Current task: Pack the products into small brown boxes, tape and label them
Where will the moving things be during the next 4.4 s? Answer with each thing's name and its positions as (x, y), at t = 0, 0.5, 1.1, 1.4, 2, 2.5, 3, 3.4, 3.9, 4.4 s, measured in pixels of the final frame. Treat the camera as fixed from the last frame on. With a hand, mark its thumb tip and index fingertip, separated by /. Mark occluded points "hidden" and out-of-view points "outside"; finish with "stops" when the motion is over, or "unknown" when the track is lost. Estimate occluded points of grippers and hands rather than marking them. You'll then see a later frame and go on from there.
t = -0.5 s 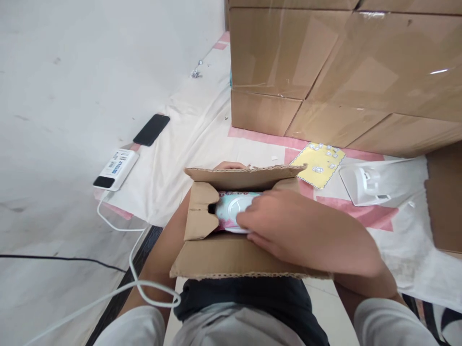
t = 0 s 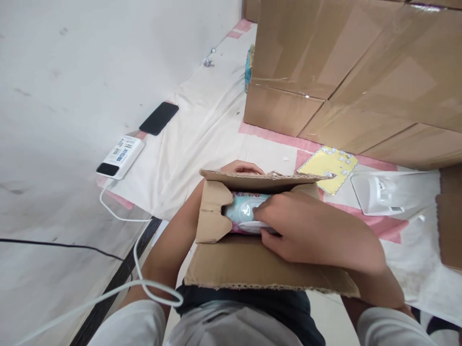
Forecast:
small brown cardboard box: hidden (265, 230) (267, 233) (267, 223) (275, 228) (259, 225) (247, 215) (246, 202) (256, 174) (259, 177)
pink and blue wet wipes pack: (249, 213) (252, 214) (255, 215) (253, 212) (254, 210) (258, 215) hidden hidden hidden hidden

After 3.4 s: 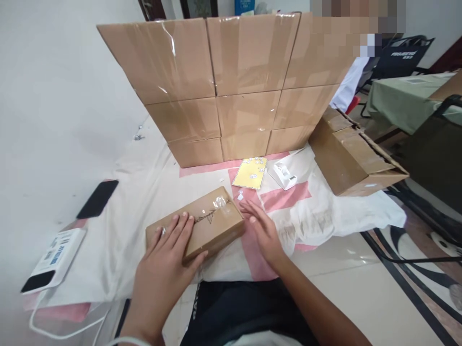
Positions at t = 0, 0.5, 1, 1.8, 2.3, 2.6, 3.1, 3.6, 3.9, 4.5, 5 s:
small brown cardboard box: (196, 227) (197, 202) (202, 202) stops
left hand: (206, 249)/(196, 214) (205, 218)/(202, 187) (216, 233)/(214, 207) (291, 189)/(284, 166) (288, 184)/(279, 162) (287, 185)/(279, 162) (285, 184)/(280, 162) (286, 182)/(281, 162) stops
right hand: (251, 215)/(246, 200) (293, 175)/(290, 178) (285, 169)/(288, 174) (287, 171)/(295, 175) (290, 178)/(300, 185) (293, 176)/(303, 187) (295, 180)/(304, 188) (295, 182)/(302, 191) (295, 183)/(297, 189) (294, 184)/(290, 185) (290, 183)/(295, 194)

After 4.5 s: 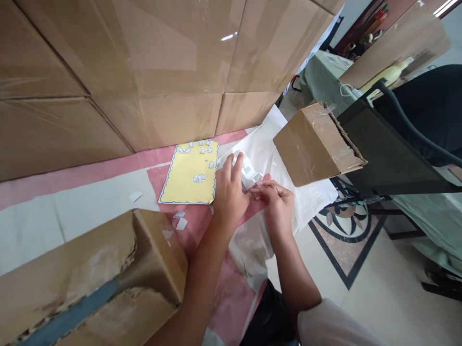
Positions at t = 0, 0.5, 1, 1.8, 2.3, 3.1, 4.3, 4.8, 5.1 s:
small brown cardboard box: (90, 286) (90, 286) (90, 286) (90, 286) (90, 286) (84, 285) (122, 224) (118, 225) (118, 225)
piece of clear tape: hidden hidden (254, 187) (257, 184) (209, 220) hidden hidden hidden hidden
left hand: (250, 182)/(243, 155) (252, 182)/(243, 154) (251, 182)/(243, 154) (258, 176)/(259, 181) unknown
right hand: (261, 188)/(257, 192) (256, 186)/(263, 203) (257, 187)/(269, 202) (263, 186)/(270, 205) unknown

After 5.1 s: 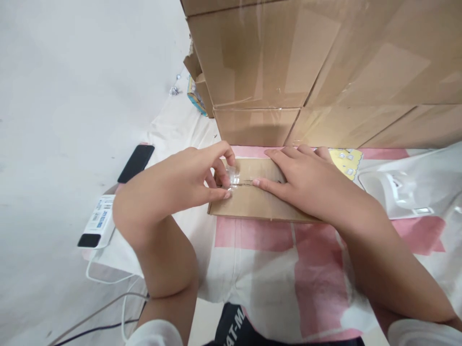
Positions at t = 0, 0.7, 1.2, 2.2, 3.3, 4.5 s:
small brown cardboard box: (269, 188) (268, 187) (270, 187) (273, 185) (277, 186) (277, 185)
piece of clear tape: (232, 179) (231, 175) (230, 174) (230, 174) (225, 179) (222, 176)
left hand: (226, 193)/(233, 174) (229, 186)/(226, 172) (232, 180)/(223, 163) (228, 163)/(222, 169) (231, 158)/(216, 158) (232, 157)/(218, 157)
right hand: (256, 176)/(267, 158) (256, 177)/(265, 159) (256, 176)/(265, 159) (256, 177)/(266, 160) (242, 215)/(219, 206) (251, 198)/(231, 178)

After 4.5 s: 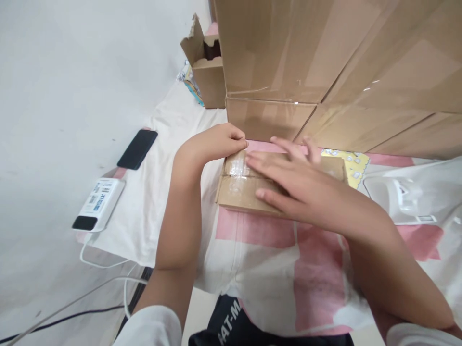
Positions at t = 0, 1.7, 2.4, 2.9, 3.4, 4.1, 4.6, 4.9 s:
small brown cardboard box: (282, 183) (255, 204) (249, 204) (240, 201) (233, 199) (254, 204) (266, 206) (261, 205)
piece of clear tape: (235, 165) (226, 182) (224, 181) (217, 179) (211, 177) (239, 180) (256, 180) (251, 178)
small white label sticker: hidden (371, 170) (364, 181) (340, 223) (333, 221) (329, 225) (315, 227) (315, 228)
left hand: (243, 148)/(229, 147) (264, 168)/(272, 175) (259, 160)/(272, 168) unknown
right hand: (264, 191)/(244, 169) (379, 174)/(361, 171) (371, 186)/(375, 188) (347, 236)/(341, 228) (334, 227)/(332, 222) (329, 228)/(333, 228) (315, 231)/(321, 216) (315, 230)/(308, 207)

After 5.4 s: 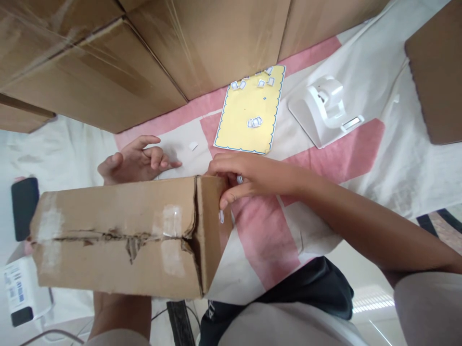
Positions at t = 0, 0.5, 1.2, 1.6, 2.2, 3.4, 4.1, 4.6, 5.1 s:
small brown cardboard box: (130, 236) (130, 236) (126, 240) (127, 240) (127, 235) (140, 223) (119, 232) (348, 70) hidden
piece of clear tape: (50, 225) (50, 228) (51, 233) (54, 229) (56, 227) (78, 217) (42, 233) hidden hidden
left hand: (107, 153)/(154, 141) (109, 153)/(154, 141) (113, 155)/(157, 141) (119, 155)/(158, 140) (121, 154)/(162, 141) (127, 152)/(163, 141) (122, 150)/(160, 141) unknown
right hand: (217, 211)/(216, 190) (221, 211)/(223, 187) (217, 222)/(212, 187) (220, 224)/(209, 189) (222, 215)/(210, 190) (244, 106)/(256, 124) (216, 265)/(176, 161) unknown

